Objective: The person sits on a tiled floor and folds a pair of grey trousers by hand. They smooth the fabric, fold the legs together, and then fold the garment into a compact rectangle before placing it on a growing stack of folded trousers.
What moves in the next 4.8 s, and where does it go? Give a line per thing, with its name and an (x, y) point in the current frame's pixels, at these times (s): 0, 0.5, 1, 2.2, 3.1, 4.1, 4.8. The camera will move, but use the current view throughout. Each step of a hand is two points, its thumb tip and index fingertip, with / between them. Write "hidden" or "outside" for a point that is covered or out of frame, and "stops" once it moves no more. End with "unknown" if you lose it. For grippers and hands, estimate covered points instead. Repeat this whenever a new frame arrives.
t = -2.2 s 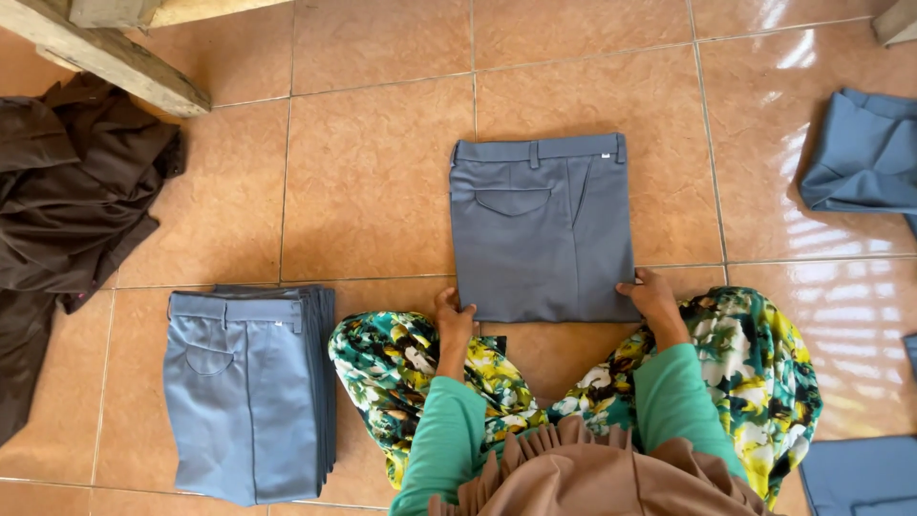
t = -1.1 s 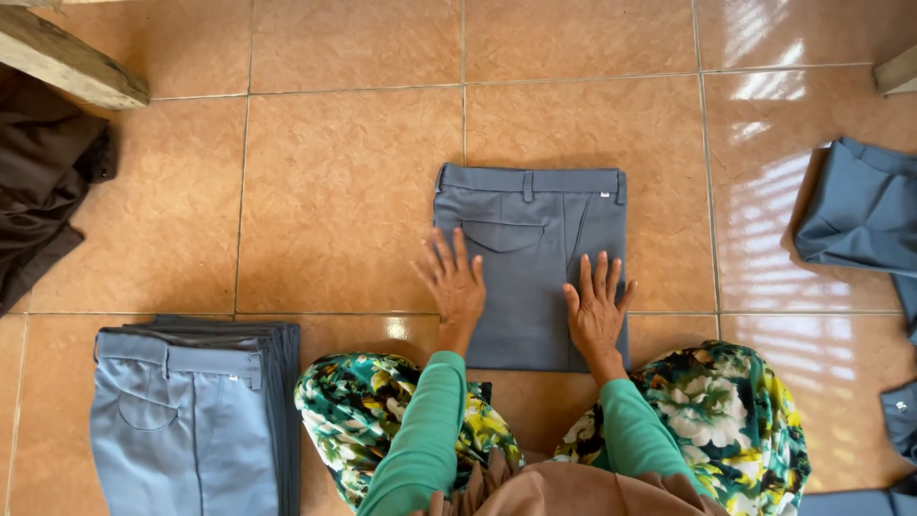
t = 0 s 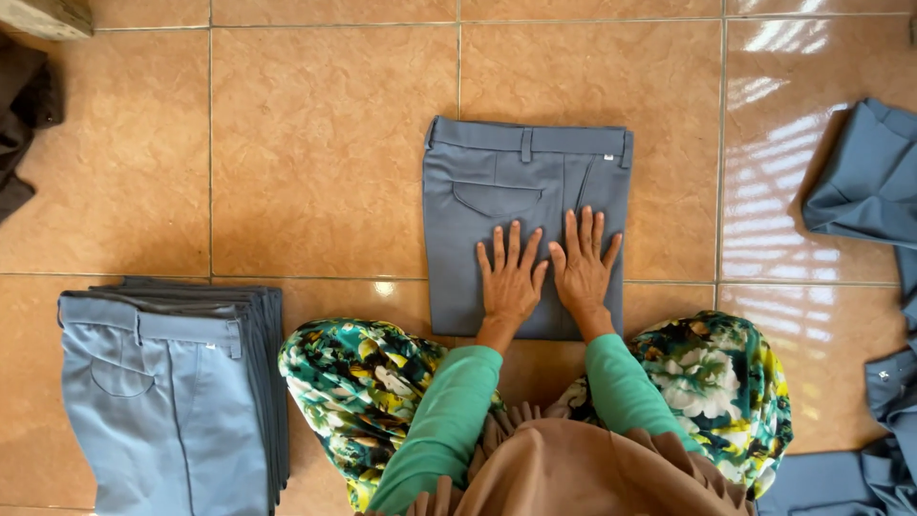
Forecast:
grey-blue trousers: (526, 229) (526, 233) (528, 235) (539, 218) (519, 223) (130, 390) (152, 440)
left hand: (546, 264)/(539, 230) (460, 244)/(444, 216) (526, 293)/(519, 261) (481, 261)/(463, 233) (533, 304)/(512, 306) (97, 471)/(75, 415) outside
right hand: (550, 245)/(571, 211) (571, 253)/(594, 221) (543, 290)/(559, 258) (576, 270)/(595, 240) (563, 286)/(593, 258) (309, 212)/(318, 180) (205, 364)/(219, 317)

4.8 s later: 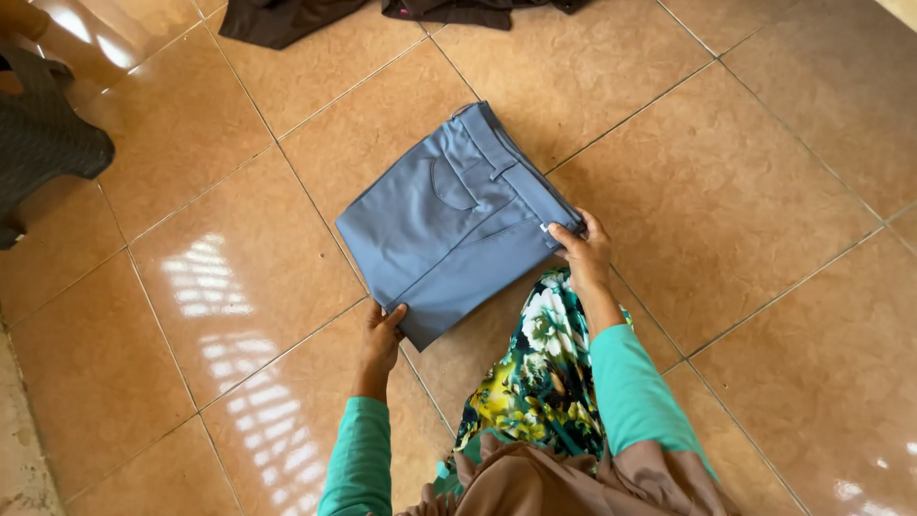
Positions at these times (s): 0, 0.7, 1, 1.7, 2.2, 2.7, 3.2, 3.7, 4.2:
grey-blue trousers: (456, 222) (452, 223) (457, 222) (472, 241) (472, 241) (472, 241) hidden hidden hidden
left hand: (403, 305)/(383, 283) (513, 247)/(500, 214) (529, 248)/(518, 216) (658, 276)/(658, 240) (756, 379)/(776, 347) outside outside outside outside
right hand: (548, 223)/(574, 207) (545, 229)/(549, 192) (542, 240)/(546, 204) (670, 280)/(697, 251) (789, 395)/(838, 390) outside outside outside outside

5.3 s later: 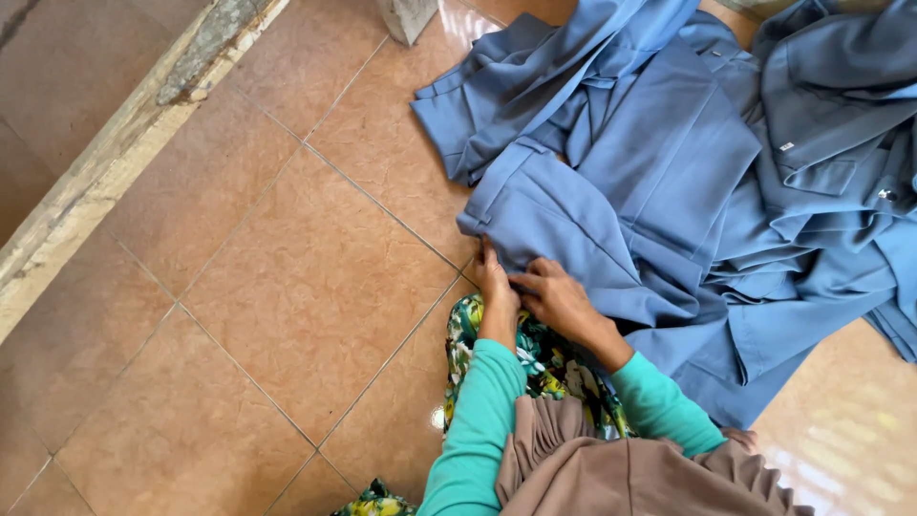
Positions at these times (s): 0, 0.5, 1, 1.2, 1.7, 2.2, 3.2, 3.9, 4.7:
grey-blue trousers: (638, 215) (635, 215) (620, 222) (621, 224) (612, 226) (607, 228) (610, 219) (539, 218) (388, 314)
left hand: (490, 227)/(487, 227) (508, 236)/(511, 241) (461, 235)/(491, 227) (473, 242)/(489, 242) (469, 261)/(439, 250) (449, 232)/(453, 242) (435, 219)/(422, 216) (331, 321)/(350, 324) (251, 500)/(287, 488)
right hand: (521, 300)/(511, 281) (545, 232)/(557, 215) (519, 292)/(508, 266) (559, 294)/(546, 266) (516, 258)/(529, 220) (492, 286)/(485, 279) (557, 311)/(565, 295) (437, 252)/(436, 252) (305, 413)/(305, 407)

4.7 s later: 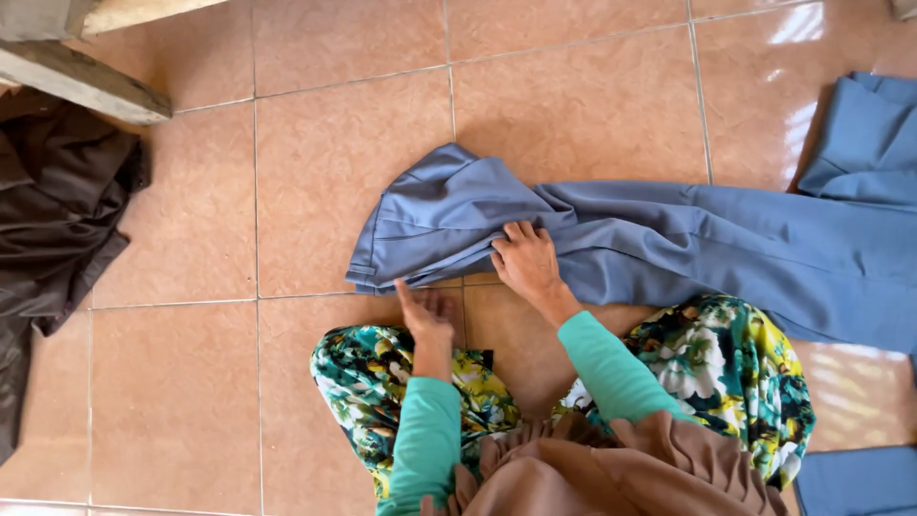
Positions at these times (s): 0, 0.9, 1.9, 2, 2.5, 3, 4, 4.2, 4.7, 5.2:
grey-blue trousers: (638, 244) (584, 248) (536, 232) (518, 233) (497, 220) (506, 221) (507, 221) (514, 224) (443, 221) (448, 220)
left hand: (395, 276)/(407, 289) (445, 283)/(447, 296) (423, 281)/(449, 296) (417, 281)/(438, 291) (373, 263)/(373, 274) (421, 270)/(435, 283) (411, 265)/(443, 277) (449, 263)/(462, 274) (355, 258)/(366, 279) (492, 285)/(496, 269)
right hand: (496, 254)/(501, 250) (548, 268)/(536, 269) (373, 154)/(360, 107) (412, 177)/(403, 143) (532, 278)/(519, 260) (527, 253)/(520, 267) (531, 279)/(528, 287) (521, 296)/(503, 291) (528, 276)/(510, 266) (664, 257)/(679, 249)

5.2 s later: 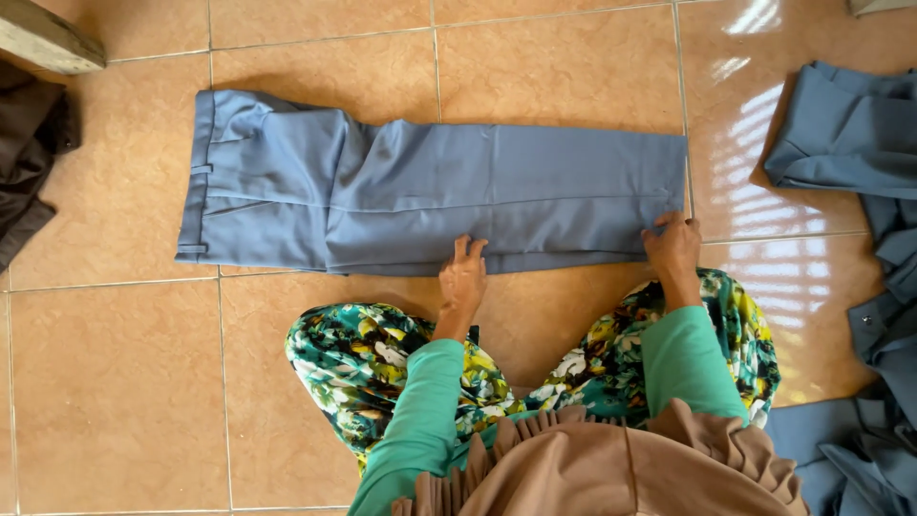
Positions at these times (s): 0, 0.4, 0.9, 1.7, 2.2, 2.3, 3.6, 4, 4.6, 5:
grey-blue trousers: (434, 193) (442, 195) (453, 199) (442, 205) (438, 211) (435, 212) (404, 211) (396, 208) (395, 214) (394, 216)
left hand: (480, 261)/(484, 245) (446, 251)/(455, 237) (426, 271)/(438, 257) (409, 280)/(419, 276) (475, 196)/(468, 168) (464, 189)/(450, 161) (430, 184)/(416, 157) (528, 225)/(518, 195) (498, 230)/(481, 202) (515, 236)/(504, 207)
right hand: (646, 233)/(661, 225) (651, 239)/(678, 224) (681, 232)/(702, 200) (665, 241)/(677, 232) (662, 221)/(690, 203) (662, 222)/(689, 201) (567, 191)/(577, 161) (535, 215)/(545, 186) (541, 220)/(557, 190) (565, 221)/(578, 191)

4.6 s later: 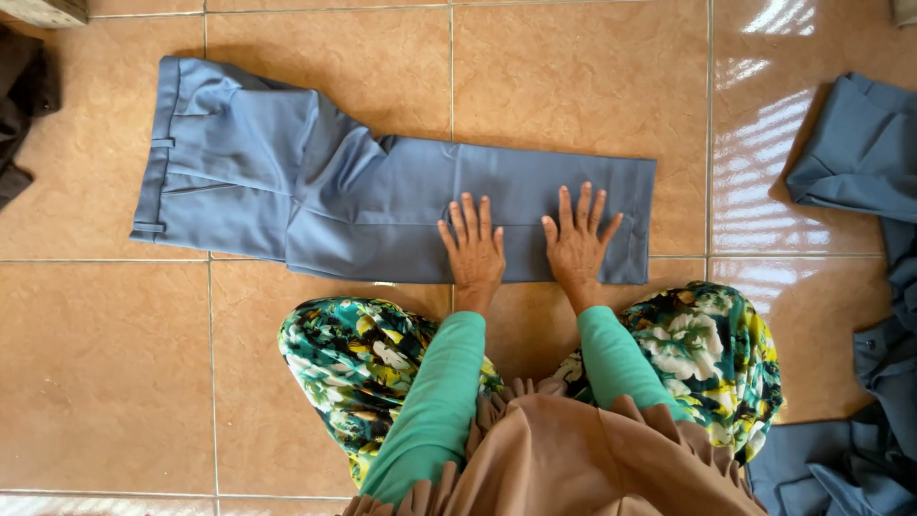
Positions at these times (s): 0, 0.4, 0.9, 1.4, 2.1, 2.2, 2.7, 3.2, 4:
grey-blue trousers: (394, 204) (393, 206) (398, 205) (432, 213) (459, 197) (451, 197) (441, 196) (432, 195) (429, 193)
left hand: (500, 227)/(484, 197) (517, 234)/(508, 203) (489, 236)/(472, 208) (519, 243)/(501, 215) (534, 259)/(538, 254) (505, 283)/(506, 269) (496, 287)/(490, 292) (433, 238)/(445, 236) (436, 235)/(420, 210)
right hand: (545, 219)/(564, 189) (570, 222)/(586, 192) (622, 237)/(676, 211) (668, 238)/(676, 205) (632, 213)/(638, 177) (621, 208)/(629, 171) (586, 206)/(598, 171) (455, 218)/(473, 179) (531, 230)/(525, 214)

